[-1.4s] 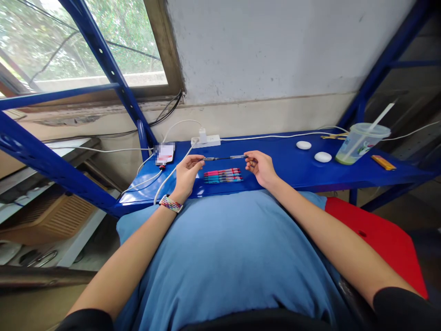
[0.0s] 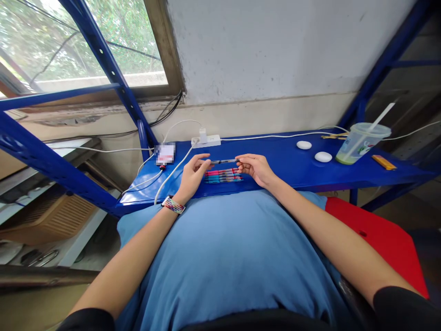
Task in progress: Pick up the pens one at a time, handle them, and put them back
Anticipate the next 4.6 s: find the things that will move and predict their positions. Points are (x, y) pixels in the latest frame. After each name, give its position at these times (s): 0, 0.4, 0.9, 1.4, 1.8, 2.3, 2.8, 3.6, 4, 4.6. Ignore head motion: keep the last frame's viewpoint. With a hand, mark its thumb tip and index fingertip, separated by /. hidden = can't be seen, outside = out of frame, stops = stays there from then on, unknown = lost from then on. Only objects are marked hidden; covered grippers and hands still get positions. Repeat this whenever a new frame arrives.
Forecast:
left hand: (212, 163)/(211, 157) (212, 164)/(212, 156) (215, 167)/(214, 165) (213, 165)/(212, 161) (214, 164)/(212, 161) (214, 164)/(213, 161) (214, 164)/(212, 161) (214, 164)/(212, 162) (211, 164)/(211, 161) (209, 168)/(212, 167)
right hand: (238, 160)/(237, 159) (237, 160)/(237, 159) (238, 161)/(237, 159) (242, 157)/(236, 153) (242, 157)/(237, 152) (243, 155)/(239, 151) (244, 156)/(240, 150) (243, 158)/(239, 147) (237, 159)/(234, 158) (238, 167)/(229, 166)

